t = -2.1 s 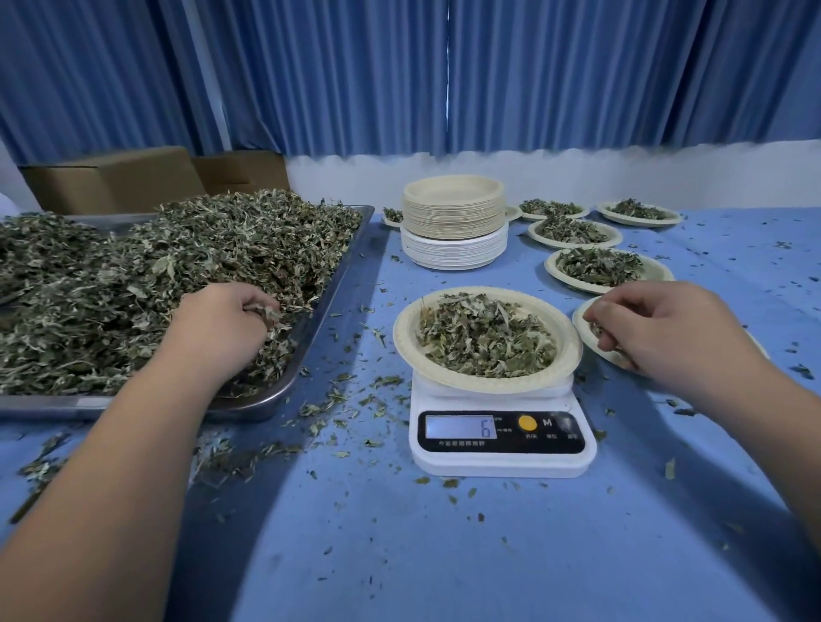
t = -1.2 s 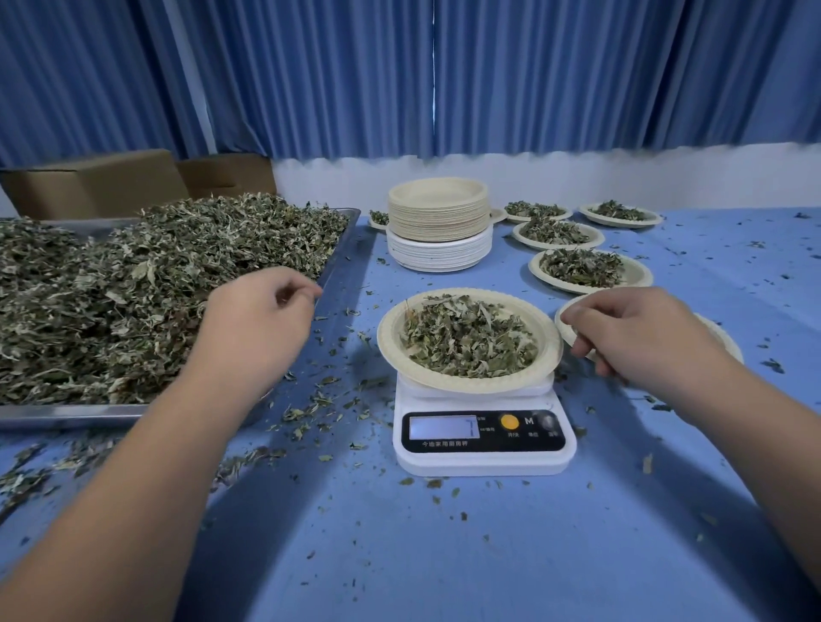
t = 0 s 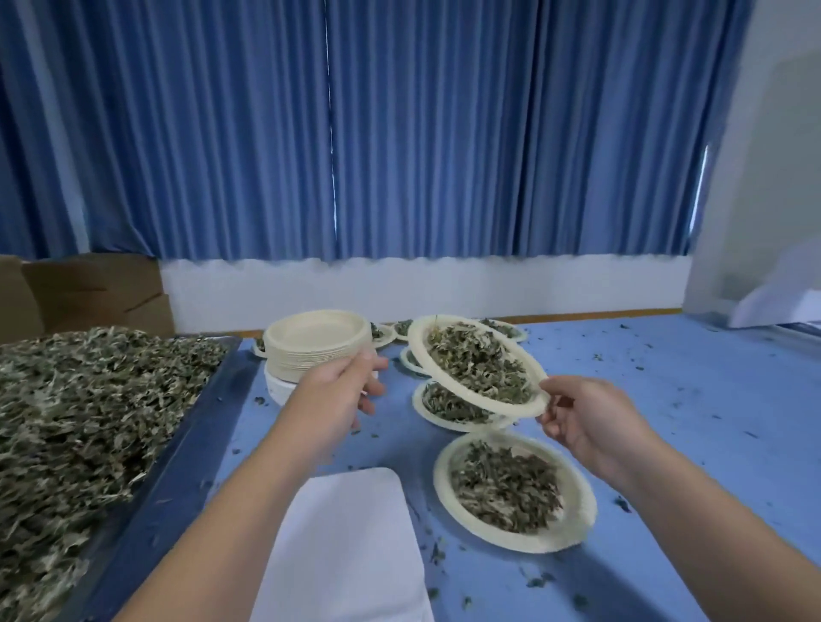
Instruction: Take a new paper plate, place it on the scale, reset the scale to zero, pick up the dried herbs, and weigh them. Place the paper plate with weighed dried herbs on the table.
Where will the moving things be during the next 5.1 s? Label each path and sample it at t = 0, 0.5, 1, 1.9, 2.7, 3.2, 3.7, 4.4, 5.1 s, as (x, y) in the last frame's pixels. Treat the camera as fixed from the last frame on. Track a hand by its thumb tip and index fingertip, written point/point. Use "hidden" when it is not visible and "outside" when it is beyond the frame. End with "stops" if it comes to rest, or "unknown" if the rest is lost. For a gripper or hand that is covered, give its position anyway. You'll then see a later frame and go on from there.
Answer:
beige paper plate with herbs: (477, 365) (541, 373) (519, 359) stops
beige paper plate: (317, 330) (317, 330) (317, 330) (317, 330) (300, 333) (293, 328) (312, 484) (334, 538) (339, 533)
left hand: (366, 348)/(391, 363) (360, 386)/(375, 394) (363, 384)/(377, 385) (143, 478)/(163, 494) (150, 487)/(172, 495) (125, 463)/(135, 495) (26, 430)/(97, 488) (111, 479)/(148, 481) (107, 580)/(80, 620)
right hand: (538, 388)/(536, 395) (576, 380)/(576, 380) (545, 372)/(546, 372) (333, 350)/(334, 345) (315, 339)/(309, 358) (303, 350)/(307, 358) (362, 541)/(333, 540) (389, 548)/(361, 560) (406, 480)/(396, 498)

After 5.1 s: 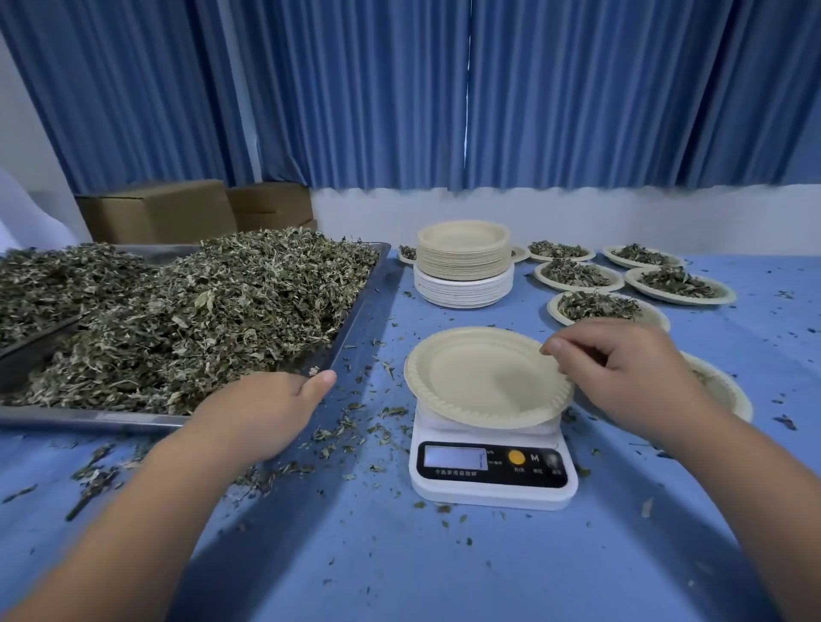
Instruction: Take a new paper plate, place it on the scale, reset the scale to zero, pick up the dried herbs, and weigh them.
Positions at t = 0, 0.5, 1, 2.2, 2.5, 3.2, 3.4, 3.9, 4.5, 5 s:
handful of dried herbs: hidden hidden (283, 371) (494, 375) stops
handful of dried herbs: hidden hidden hidden hidden hidden (292, 336) (279, 320) (274, 298) (275, 302) (280, 290)
left hand: (335, 368)/(313, 397) (322, 375)/(293, 416) (313, 356)/(283, 396) (431, 313)/(431, 308) (296, 332)/(269, 289) (313, 348)/(292, 316) (311, 326)/(270, 306) (285, 299)/(271, 298) (256, 302)/(279, 280) (273, 292)/(267, 303)
right hand: (553, 343)/(541, 356) (568, 467)/(612, 499) (546, 471)/(603, 514) (574, 341)/(588, 379) (574, 327)/(580, 369) (568, 334)/(571, 376) (574, 332)/(577, 375) (580, 326)/(581, 368) stops

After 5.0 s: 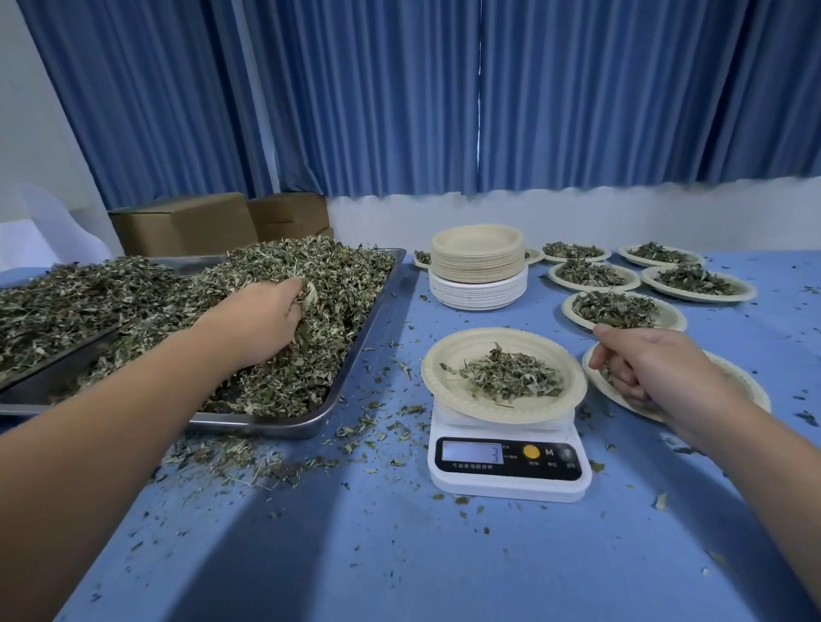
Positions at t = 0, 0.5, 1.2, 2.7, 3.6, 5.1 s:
handful of dried herbs: (303, 296) (320, 272) (510, 327) hidden hidden hidden
left hand: (296, 298)/(291, 308) (313, 276)/(307, 289) (539, 322)/(512, 324) (319, 371)/(304, 357) (276, 320)/(272, 344) (301, 302)/(286, 349)

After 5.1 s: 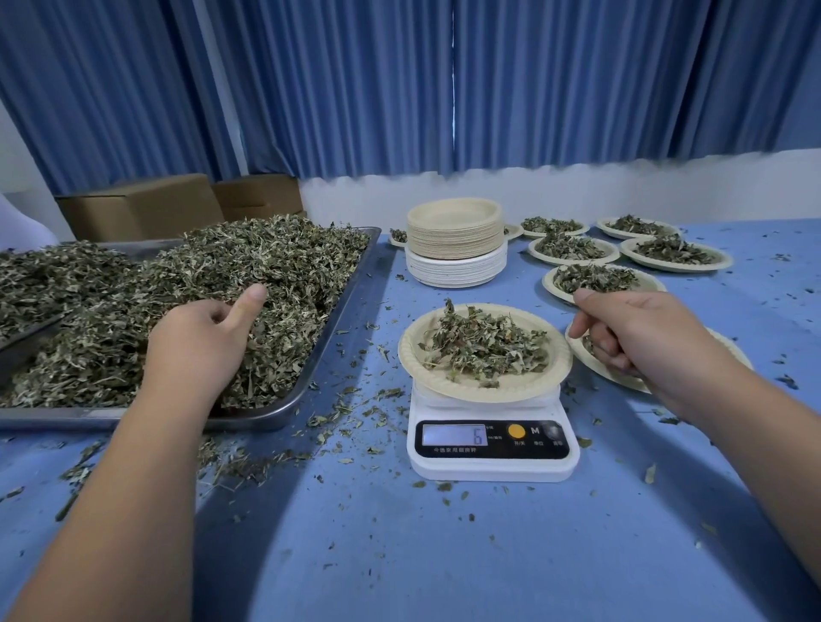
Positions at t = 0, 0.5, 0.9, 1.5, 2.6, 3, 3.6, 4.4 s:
handful of dried herbs: hidden (241, 332) (236, 300) (473, 307) hidden hidden hidden hidden
left hand: (262, 280)/(249, 334) (254, 327)/(261, 329) (250, 289)/(267, 281) (502, 282)/(505, 273) (304, 279)/(308, 277) (275, 302)/(292, 298) (292, 337)/(294, 328) (274, 328)/(281, 323)

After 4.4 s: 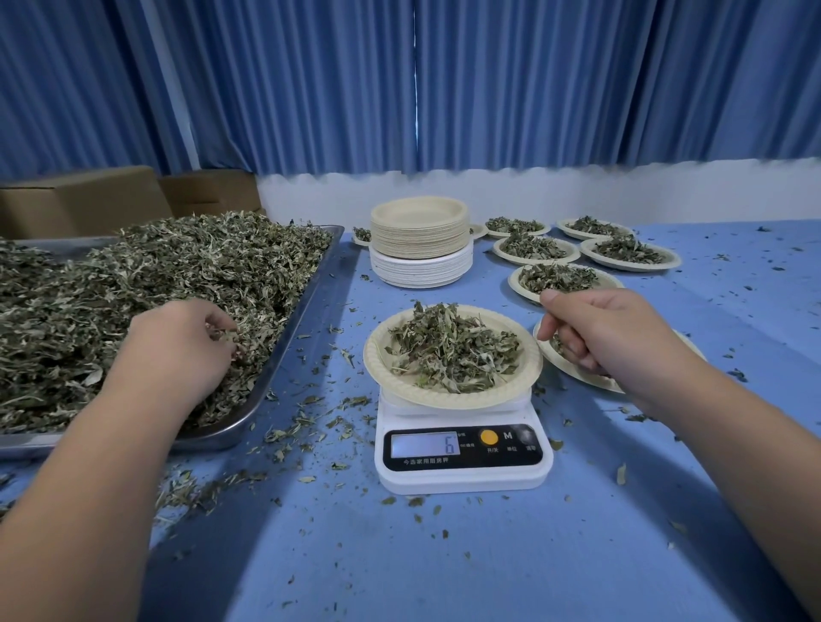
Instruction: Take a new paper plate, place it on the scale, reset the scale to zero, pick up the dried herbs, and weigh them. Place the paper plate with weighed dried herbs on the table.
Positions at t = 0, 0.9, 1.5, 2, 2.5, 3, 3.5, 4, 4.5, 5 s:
beige paper plate: (453, 355) (453, 355) (453, 355) (453, 355) (453, 355) (453, 355) (462, 351) (525, 285) (695, 282) (704, 299)
pinch of dried herbs: (223, 336) (224, 297) (413, 342) hidden hidden hidden hidden hidden hidden hidden
left hand: (225, 334)/(233, 328) (234, 287)/(242, 273) (402, 318)/(429, 285) (265, 327)/(280, 323) (248, 361)/(255, 346) (362, 319)/(363, 316) (390, 333)/(381, 321) (447, 258)/(444, 252) (392, 282)/(402, 275) (375, 303)/(388, 294)
right hand: (538, 289)/(539, 338) (538, 289)/(542, 338) (538, 285)/(539, 332) (537, 289)/(541, 337) (537, 289)/(543, 338) (533, 307)/(534, 333) (540, 319)/(530, 332) (589, 287)/(589, 279) (759, 302)/(757, 306) (757, 316)/(763, 320)

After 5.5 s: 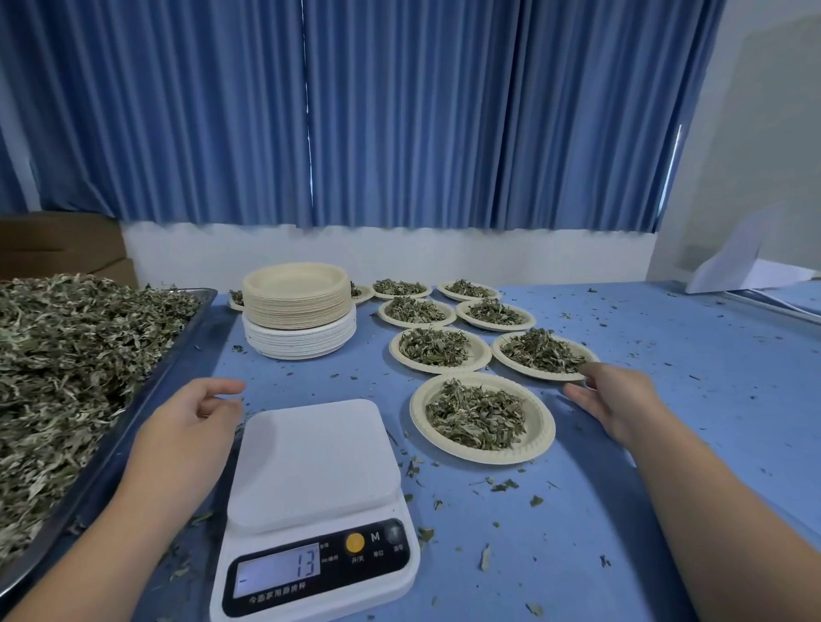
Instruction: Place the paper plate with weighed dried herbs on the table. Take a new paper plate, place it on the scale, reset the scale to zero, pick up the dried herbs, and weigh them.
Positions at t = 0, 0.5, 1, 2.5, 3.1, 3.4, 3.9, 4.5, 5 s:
beige paper plate: (295, 280) (295, 280) (295, 280) (301, 349) (310, 437) (312, 448) stops
left hand: (236, 400)/(250, 388) (236, 410)/(252, 401) (227, 404)/(241, 397) (212, 379)/(233, 405) (158, 363)/(196, 389) (162, 356)/(193, 377) (85, 478)/outside (70, 525)/(38, 525) (52, 514)/(24, 535)
right hand: (578, 368)/(583, 372) (517, 354)/(514, 361) (316, 306)/(310, 289) (347, 388)/(326, 388) (370, 464)/(336, 473) (365, 474)/(331, 467) (385, 411)/(374, 430) (390, 410)/(384, 431) (393, 407)/(386, 428)

